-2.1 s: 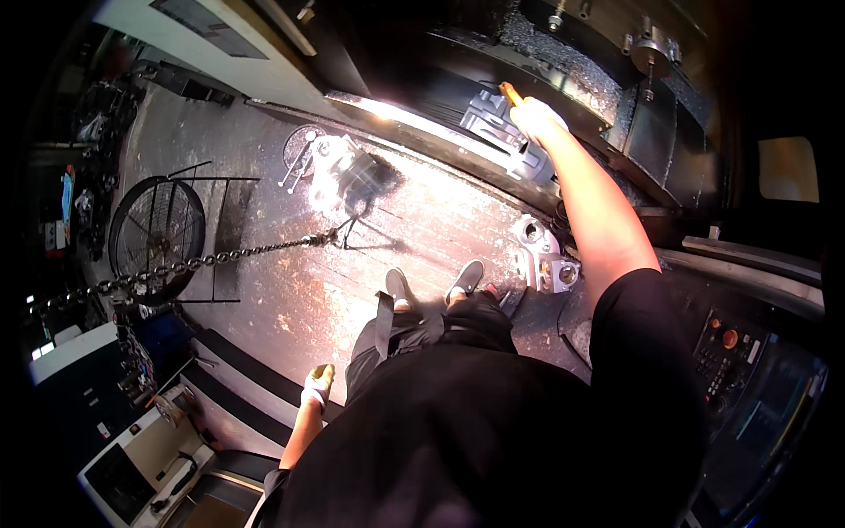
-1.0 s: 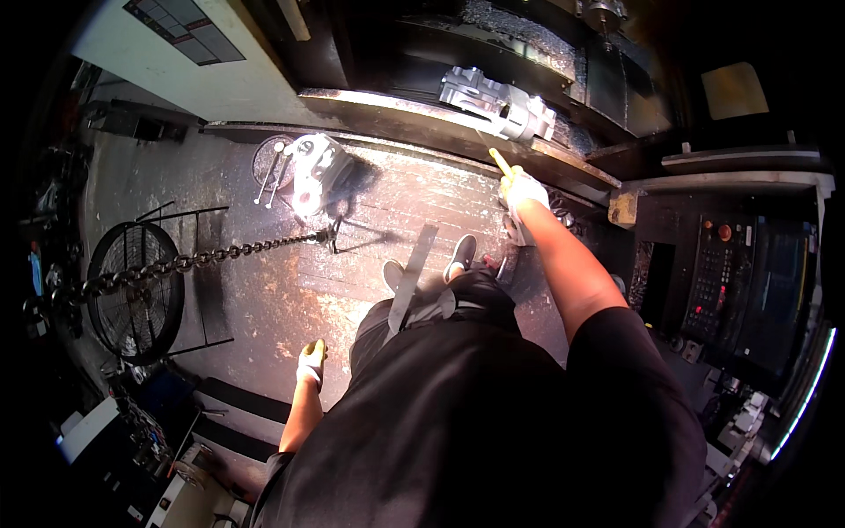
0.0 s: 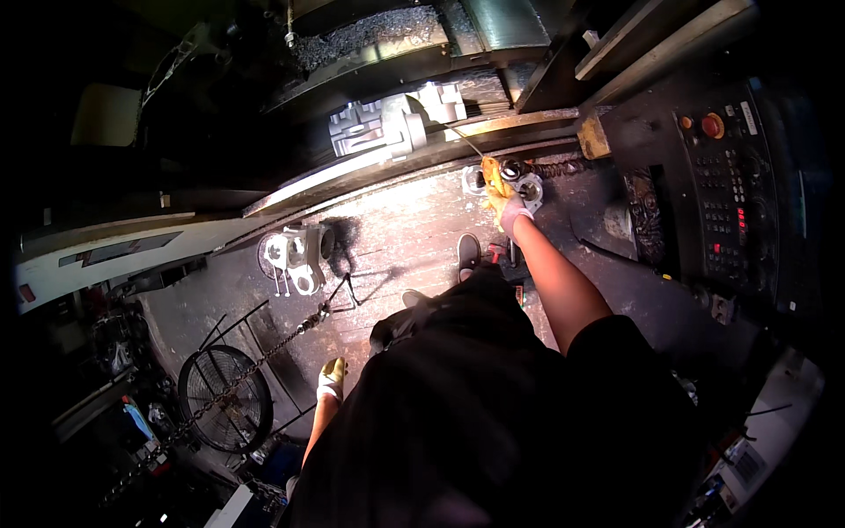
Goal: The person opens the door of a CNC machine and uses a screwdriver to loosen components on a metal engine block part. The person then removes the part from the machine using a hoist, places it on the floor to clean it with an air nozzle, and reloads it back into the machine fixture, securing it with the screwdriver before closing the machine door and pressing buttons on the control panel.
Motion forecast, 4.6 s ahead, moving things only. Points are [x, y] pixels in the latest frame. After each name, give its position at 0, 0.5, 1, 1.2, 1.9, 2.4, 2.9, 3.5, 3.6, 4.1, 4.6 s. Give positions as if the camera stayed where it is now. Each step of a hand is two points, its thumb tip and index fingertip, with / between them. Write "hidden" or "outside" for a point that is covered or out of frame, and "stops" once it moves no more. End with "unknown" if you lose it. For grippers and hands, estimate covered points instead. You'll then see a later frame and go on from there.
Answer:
orange air blow gun with long nozzle: [492, 176] [523, 170] [514, 102] [483, 66] [403, 75] [370, 184] [353, 209] [370, 191] [376, 189] [400, 177] [489, 189]
left hand: [343, 360]/[345, 361] [349, 376]/[351, 376] [354, 374]/[356, 375] [370, 389]/[368, 389] [385, 414]/[383, 413] [340, 388]/[345, 388] [355, 408]/[360, 407] [350, 413]/[355, 412] [344, 409]/[349, 409] [343, 396]/[347, 396] [352, 348]/[355, 350]
right hand: [488, 190]/[487, 191] [517, 177]/[510, 183] [508, 108]/[508, 115] [483, 81]/[491, 89] [415, 88]/[424, 87] [390, 185]/[402, 175] [369, 207]/[386, 198] [390, 195]/[401, 188] [395, 192]/[403, 185] [415, 188]/[420, 184] [490, 210]/[489, 207]

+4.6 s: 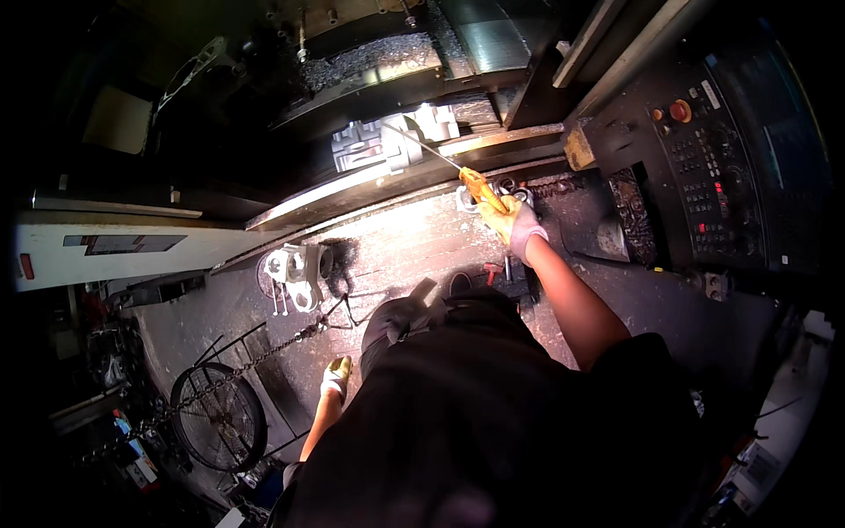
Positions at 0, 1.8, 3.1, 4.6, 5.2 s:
orange air blow gun with long nozzle: [479, 189] [557, 53] stops
silver cast metal engine housing: [393, 139] [393, 136] [493, 300] [482, 326] [486, 328]
left hand: [349, 359]/[352, 362] [361, 114]/[375, 126] [498, 233]/[488, 243] [295, 204]/[281, 208] [292, 210]/[277, 215]
right hand: [481, 210]/[480, 208] [492, 320]/[485, 325] [505, 380]/[504, 376] [471, 362]/[472, 365] [482, 363]/[477, 365]

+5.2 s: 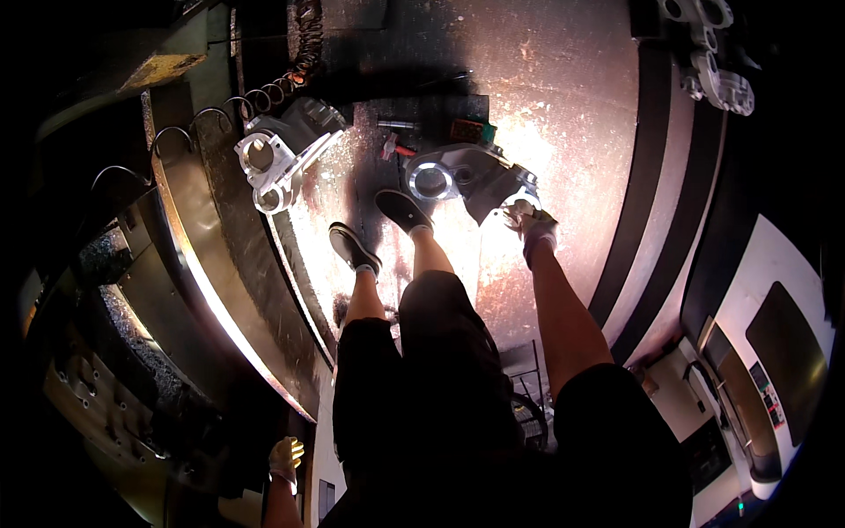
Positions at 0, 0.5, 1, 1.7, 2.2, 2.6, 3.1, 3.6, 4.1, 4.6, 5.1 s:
silver cast metal engine housing: [475, 181] [495, 159] [467, 175] [342, 246] [305, 242] [297, 225] [298, 217] [309, 239] stops
left hand: [287, 437]/[294, 440] [291, 433]/[298, 434] [309, 454]/[316, 454] [370, 439]/[379, 438] [413, 443]/[424, 441] [421, 435]/[431, 433] [408, 431]/[420, 428] [378, 425]/[389, 421] [363, 410]/[376, 403] [321, 431]/[330, 422] [302, 439]/[311, 429]
right hand: [522, 211]/[523, 214] [531, 180]/[544, 192] [517, 208]/[517, 213] [402, 229]/[421, 220] [360, 198]/[377, 180] [352, 176]/[375, 154] [349, 171]/[365, 147] [377, 129]/[402, 134] [343, 168]/[357, 162] [92, 178]/[103, 142] unknown

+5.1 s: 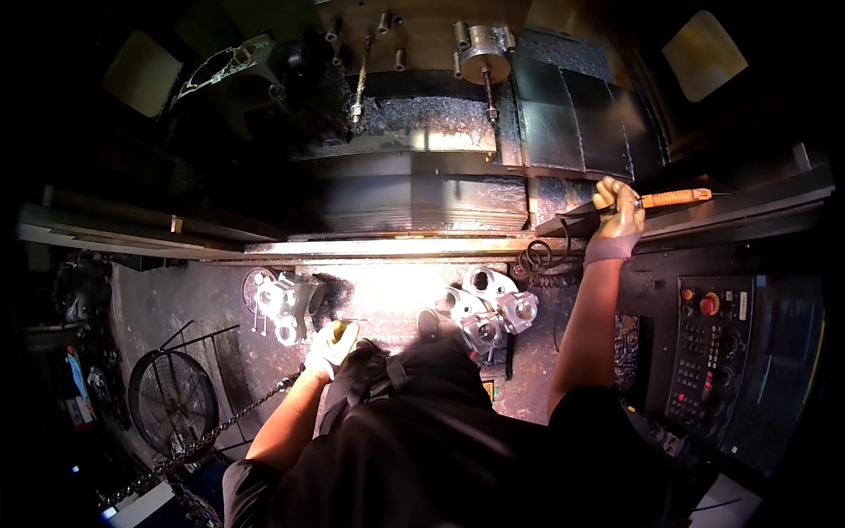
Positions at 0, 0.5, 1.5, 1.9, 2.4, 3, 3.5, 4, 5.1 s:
orange air blow gun with long nozzle: [673, 198] [412, 261] [486, 210] [521, 243] [503, 259] [504, 296] [385, 202] [383, 179] [390, 314]
left hand: [356, 330]/[355, 332] [444, 256]/[441, 250] [312, 405]/[313, 407] [343, 353]/[340, 355] [304, 405]/[307, 409] [316, 427]/[320, 434] [313, 428]/[318, 432] [322, 430]/[327, 436] [310, 424]/[314, 426]
right hand: [621, 191]/[608, 193] [455, 296]/[467, 279] [474, 222]/[474, 227] [498, 243]/[499, 243] [491, 263]/[485, 265] [498, 303]/[488, 305] [385, 213]/[394, 223] [375, 202]/[389, 210] [404, 333]/[410, 330]

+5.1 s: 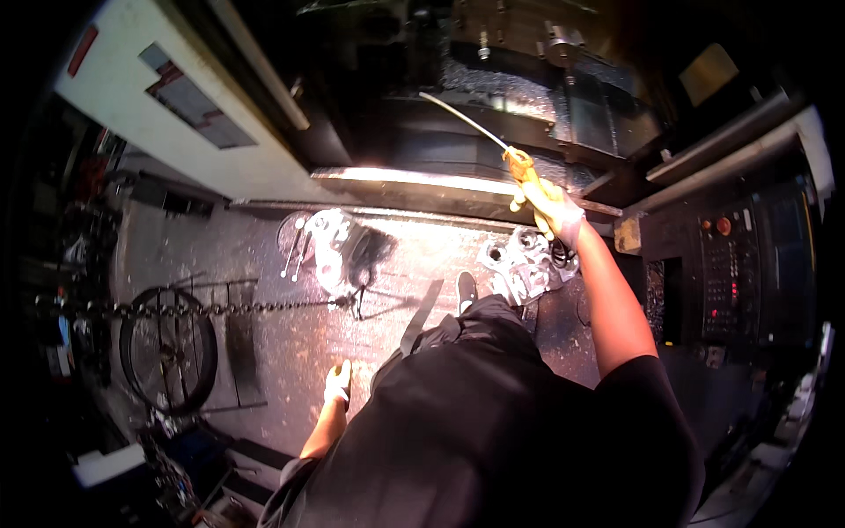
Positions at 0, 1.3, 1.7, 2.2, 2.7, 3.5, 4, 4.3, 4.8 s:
orange air blow gun with long nozzle: [523, 170] [402, 248] [467, 263] [558, 227] [649, 180] [665, 156] stops
left hand: [347, 361]/[348, 367] [359, 411]/[359, 415] [408, 251]/[408, 261] [435, 206]/[438, 221] [353, 248]/[367, 261] [364, 257]/[375, 271] [318, 237]/[303, 234] [317, 229]/[317, 218] [327, 238]/[329, 221]
right hand: [528, 192]/[524, 200] [412, 263]/[416, 262] [467, 279]/[473, 273] [555, 247]/[554, 243] [642, 176]/[644, 168] [549, 194]/[543, 209] [439, 262]/[436, 268] [388, 256]/[384, 268] [353, 222]/[345, 229]

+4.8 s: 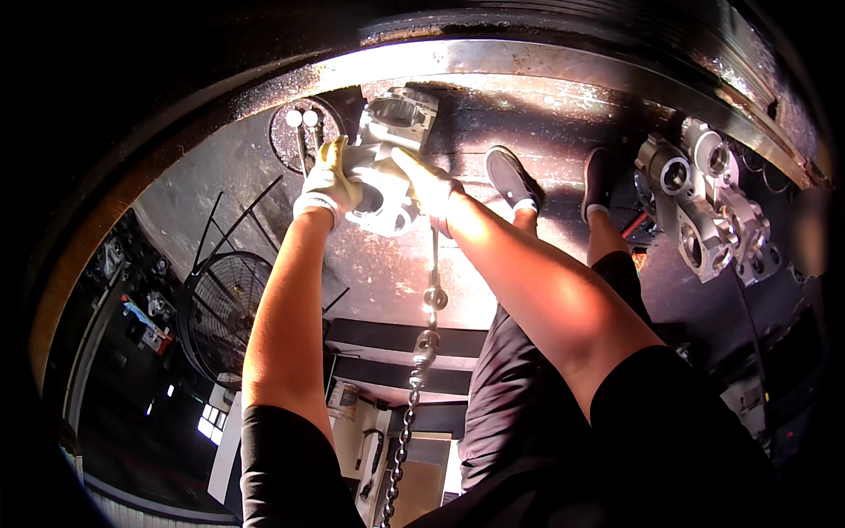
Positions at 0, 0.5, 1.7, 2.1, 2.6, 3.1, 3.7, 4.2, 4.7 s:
silver cast metal engine housing: [387, 161] [442, 165] [693, 379] [740, 408] [769, 426] [768, 433] hidden hidden hidden
left hand: [351, 175]/[341, 134] [417, 224]/[391, 177] [580, 280]/[577, 268] [720, 322]/[720, 252] [749, 362]/[753, 314] unknown
right hand: [395, 147]/[382, 154] [431, 227]/[420, 199] [704, 499]/[711, 484] unknown

